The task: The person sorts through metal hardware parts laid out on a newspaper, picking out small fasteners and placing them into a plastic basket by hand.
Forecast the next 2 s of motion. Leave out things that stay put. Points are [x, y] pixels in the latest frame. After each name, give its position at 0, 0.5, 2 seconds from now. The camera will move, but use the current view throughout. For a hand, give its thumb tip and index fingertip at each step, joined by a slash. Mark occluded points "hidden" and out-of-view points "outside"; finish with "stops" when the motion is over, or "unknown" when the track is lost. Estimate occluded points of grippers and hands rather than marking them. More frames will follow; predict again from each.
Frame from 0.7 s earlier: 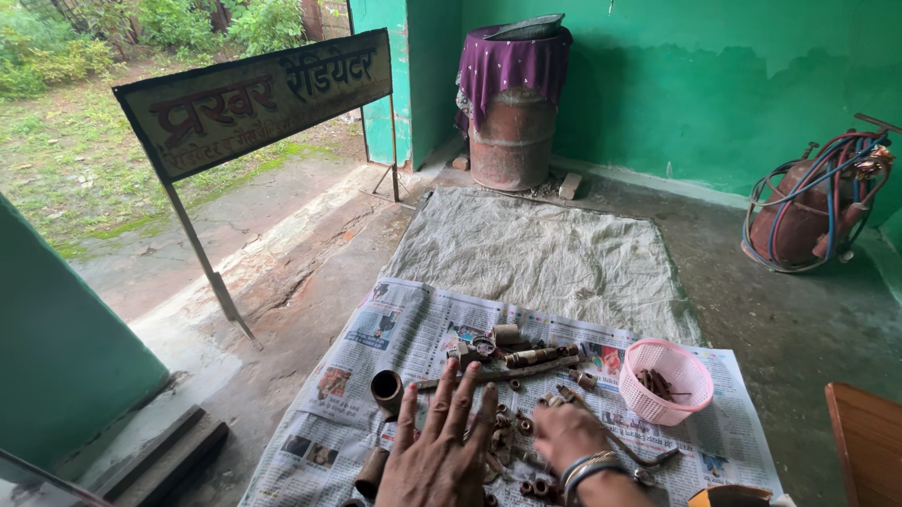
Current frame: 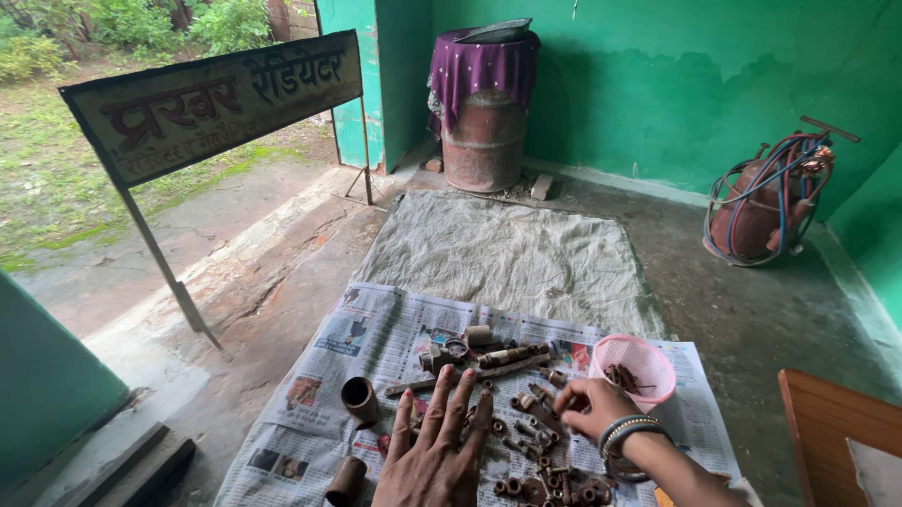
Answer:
small rusty metal fastener: hidden [529, 448] [595, 363]
left hand: [477, 448]/[484, 393] [482, 452]/[490, 395] [504, 437]/[513, 387]
right hand: [563, 417]/[560, 406] [538, 453]/[542, 443] [598, 369]/[595, 372]

